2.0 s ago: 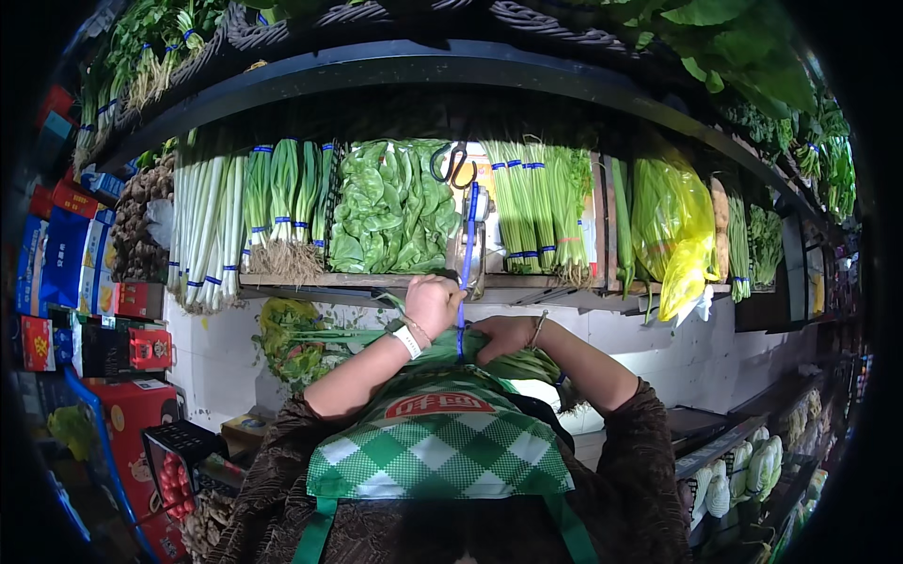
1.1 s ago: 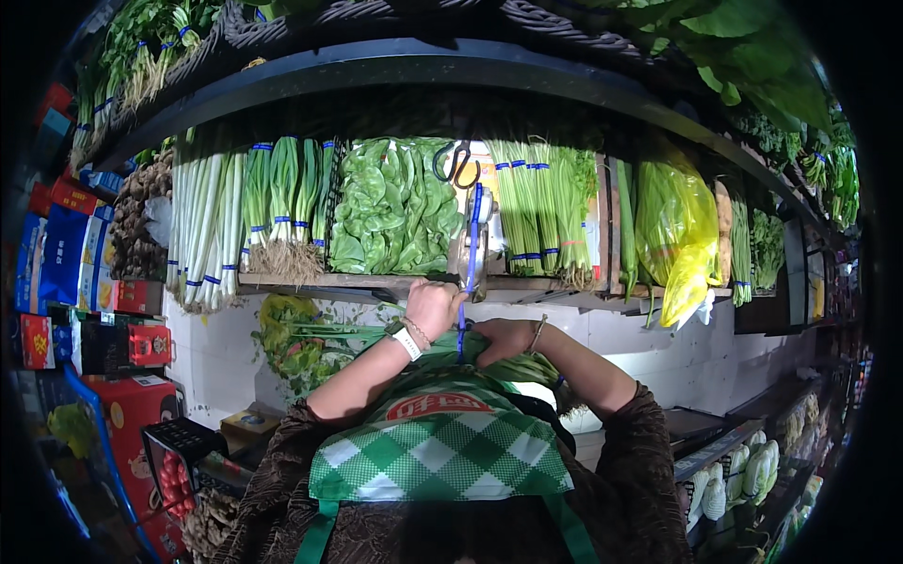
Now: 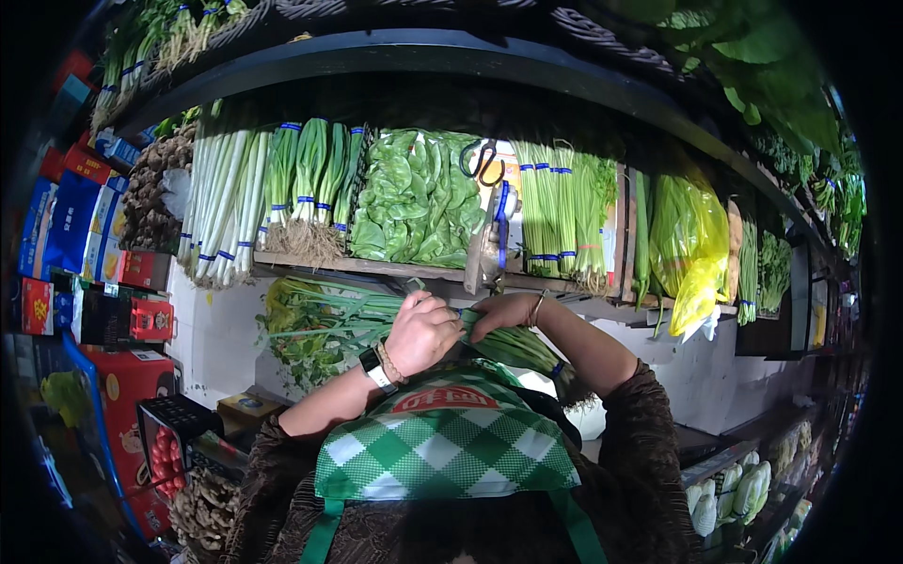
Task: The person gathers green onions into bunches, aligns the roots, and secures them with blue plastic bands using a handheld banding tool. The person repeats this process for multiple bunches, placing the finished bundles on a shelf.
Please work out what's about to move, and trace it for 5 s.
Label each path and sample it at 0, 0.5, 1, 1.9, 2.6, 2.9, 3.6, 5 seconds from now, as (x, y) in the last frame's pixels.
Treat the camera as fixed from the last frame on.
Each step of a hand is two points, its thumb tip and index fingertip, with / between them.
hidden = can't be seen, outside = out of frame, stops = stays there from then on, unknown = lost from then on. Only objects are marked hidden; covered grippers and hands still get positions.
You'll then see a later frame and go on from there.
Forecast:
green onion bunch with blue bands: (468, 327) (399, 295) (282, 260) (292, 166) (303, 175) (285, 194) (275, 219) (275, 219)
left hand: (458, 336)/(459, 326) (410, 339)/(408, 315) (290, 257)/(316, 273) (309, 234)/(296, 212) (311, 240)/(299, 216) (330, 282)/(294, 271) (359, 500)/(350, 507) (351, 500)/(354, 508)
right hand: (475, 344)/(470, 340) (432, 308)/(441, 312) (328, 269)/(320, 264) (295, 138)/(331, 122) (292, 99)/(298, 95) (246, 154)/(243, 143) (340, 504)/(301, 505) (339, 498)/(320, 501)

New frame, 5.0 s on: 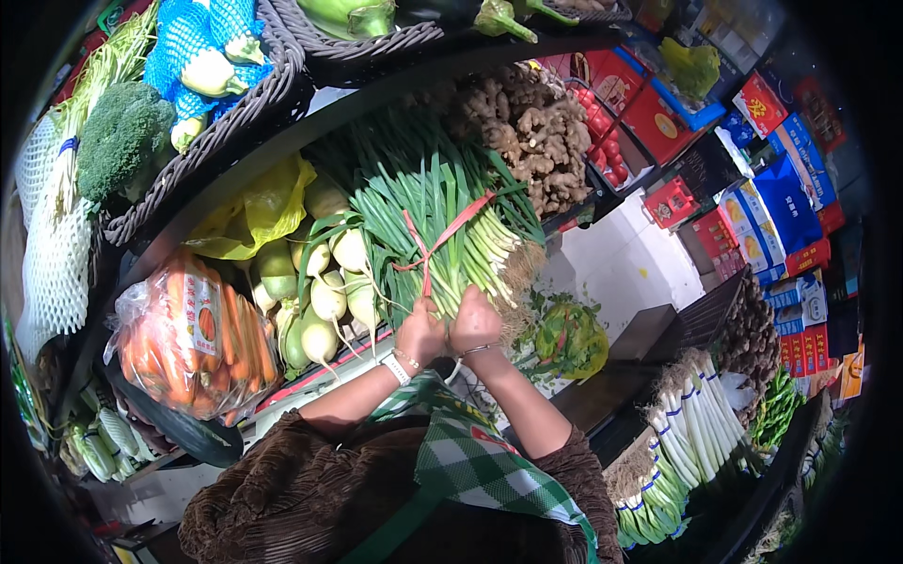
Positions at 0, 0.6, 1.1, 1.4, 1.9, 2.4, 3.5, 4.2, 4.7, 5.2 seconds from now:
green onion bunch with roots: hidden (461, 239) (469, 248) (474, 251) (559, 286) (673, 413) (636, 443) (629, 453) stops
left hand: (443, 321)/(431, 309) (460, 322)/(468, 311) (480, 314)/(487, 291) (481, 316)/(485, 292) (472, 292)/(462, 280) (685, 438)/(731, 401) (698, 426)/(692, 420) (694, 433)/(680, 426) (675, 448)/(687, 436) (644, 472)/(653, 466)
right hand: (455, 316)/(469, 298) (492, 294)/(499, 279) (494, 297)/(506, 267) (505, 300)/(507, 275) (633, 359)/(639, 341) (727, 430)/(738, 411) (709, 429)/(710, 416) (698, 439)/(695, 426) (691, 435)/(695, 429) (682, 439)/(692, 415)

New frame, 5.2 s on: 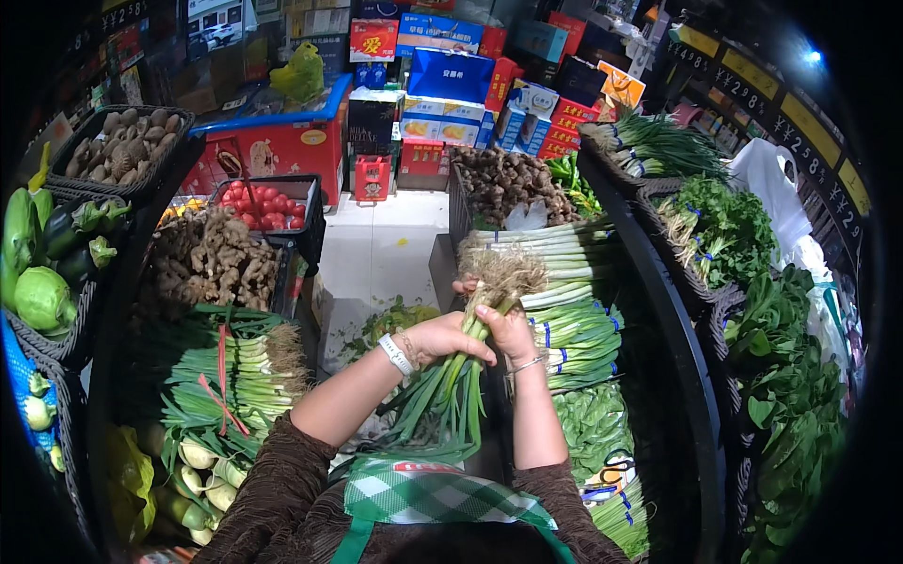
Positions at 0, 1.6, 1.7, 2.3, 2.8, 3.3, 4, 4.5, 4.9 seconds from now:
green onion bunch with roots: (460, 364) (442, 367) (442, 367) (438, 357) (431, 363) (428, 361) (432, 356) (420, 341) (400, 338)
left hand: (490, 353)/(497, 341) (463, 348)/(465, 355) (463, 348)/(465, 357) (448, 316)/(474, 325) (438, 340)/(465, 330) (425, 339)/(460, 330) (450, 344)/(455, 350) (442, 302)/(441, 307) (429, 313)/(426, 308)
right hand: (478, 307)/(470, 286) (464, 297)/(464, 260) (460, 304)/(463, 263) (459, 308)/(476, 295) (442, 314)/(459, 289) (437, 313)/(447, 305) (434, 304)/(440, 281) (420, 339)/(425, 317) (420, 339)/(422, 331)

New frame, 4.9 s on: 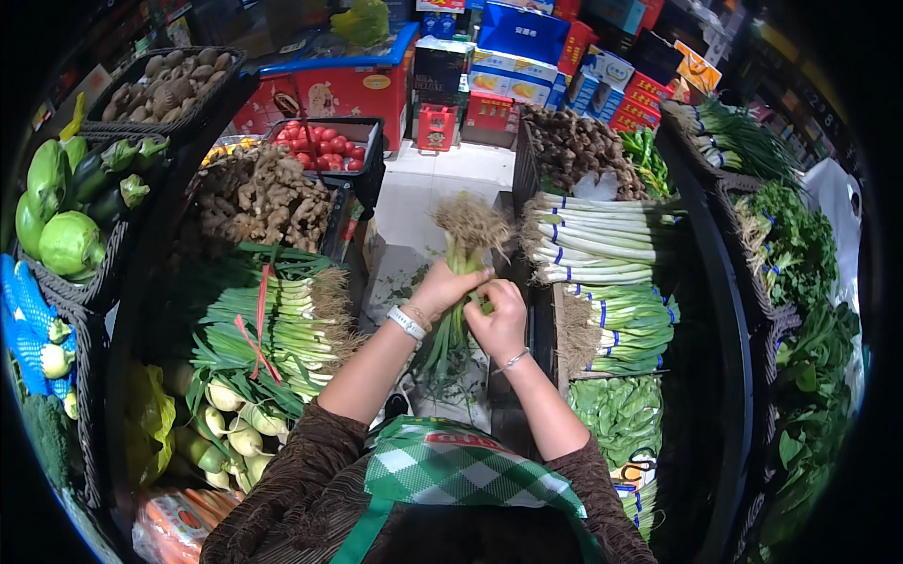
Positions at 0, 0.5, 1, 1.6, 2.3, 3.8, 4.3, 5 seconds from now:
green onion bunch with roots: (456, 296) (441, 323) (382, 317) (402, 312) (442, 314) (442, 337) (445, 325) (428, 344)
single green onion stalk: hidden (473, 301) (536, 237) hidden hidden hidden hidden hidden
left hand: (490, 273)/(487, 268) (460, 328)/(472, 300) (390, 296)/(387, 290) (411, 285)/(401, 285) (459, 294)/(432, 282) (464, 311)/(465, 314) (466, 300)/(469, 285) (430, 295)/(437, 286)
right hand: (476, 300)/(480, 291) (476, 294)/(474, 301) (616, 167)/(605, 163) (392, 277)/(415, 217) (439, 262)/(454, 224) (438, 263)/(439, 242) (431, 244)/(441, 226) (376, 300)/(378, 273)

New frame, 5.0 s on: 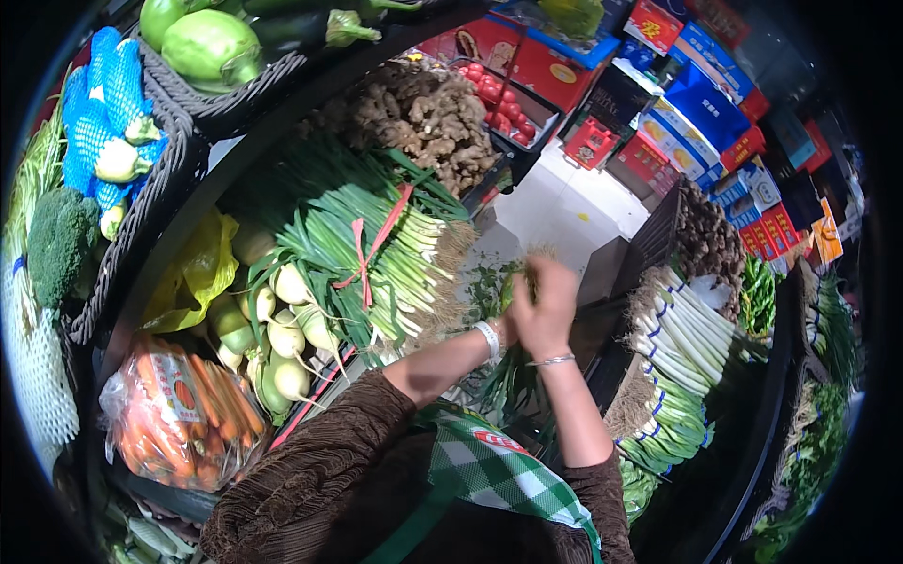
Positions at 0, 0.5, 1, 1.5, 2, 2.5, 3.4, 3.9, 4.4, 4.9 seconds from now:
green onion bunch with roots: (519, 345) (521, 344) (525, 333) (554, 345) (525, 332) (453, 350) (567, 353) (588, 343) (606, 399) (596, 420)
single green onion stalk: hidden (418, 261) (588, 216) (569, 351) hidden hidden hidden hidden hidden hidden
single green onion stalk: hidden hidden hidden hidden hidden (408, 241) (587, 360) hidden hidden hidden
left hand: (549, 304)/(556, 299) (545, 344)/(545, 333) (548, 338)/(549, 331) (573, 319)/(583, 318) (550, 318)/(549, 321) (477, 345)/(477, 342) (589, 340)/(594, 331) (596, 338)/(605, 315) (616, 397)/(635, 374) (599, 426)/(606, 429)
right hand: (513, 286)/(531, 262) (442, 282)/(453, 278) (621, 254)/(629, 248) (587, 310)/(592, 307) (575, 283)/(568, 284) (424, 263)/(437, 257) (603, 322)/(612, 316) (630, 341)/(645, 323) (628, 367)/(651, 353) (633, 423)/(650, 417)

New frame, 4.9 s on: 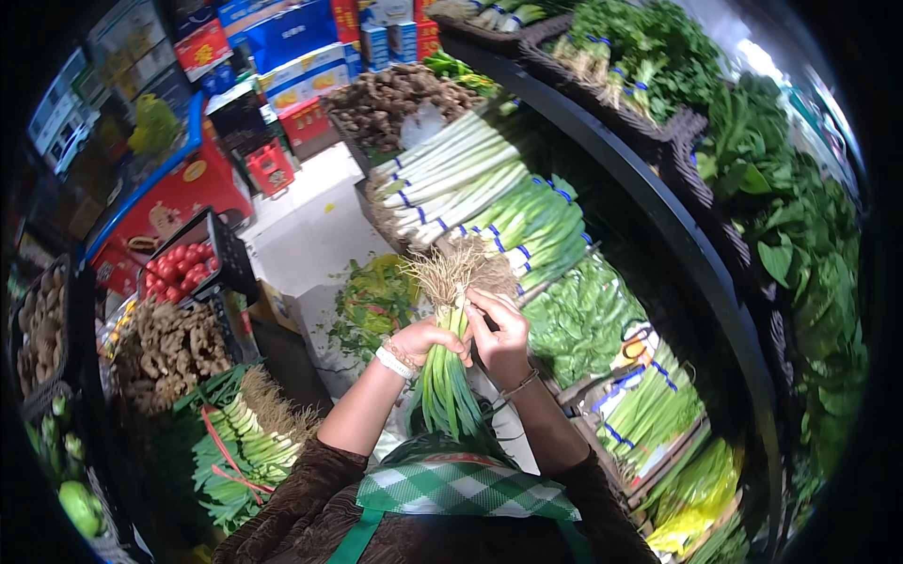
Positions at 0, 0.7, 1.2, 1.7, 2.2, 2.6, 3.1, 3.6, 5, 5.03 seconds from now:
green onion bunch with roots: (447, 352) (551, 378) (556, 388) (518, 363) (554, 397) (572, 378) (581, 382) (544, 385) (548, 367) (547, 366)
blue banding tape: (615, 386) (615, 386) (615, 386) (615, 383) (623, 390) (640, 403) (639, 399) (611, 397) stops
left hand: (459, 347)/(469, 337) (565, 379)/(558, 362) (560, 400)/(560, 385) (530, 369)/(536, 361) (565, 408)/(575, 404) (589, 387)/(591, 384) (583, 420)/(587, 414) (566, 427)/(590, 419) (559, 420)/(568, 408) (559, 419)/(567, 408)
right hand: (471, 312)/(474, 290) (574, 352)/(614, 313) (579, 367)/(596, 345) (588, 420)/(602, 398) (596, 428)/(601, 415) (617, 440)/(627, 424) (629, 426)/(630, 417) (585, 419)/(581, 418) (589, 419)/(583, 423) (594, 414)/(586, 420)

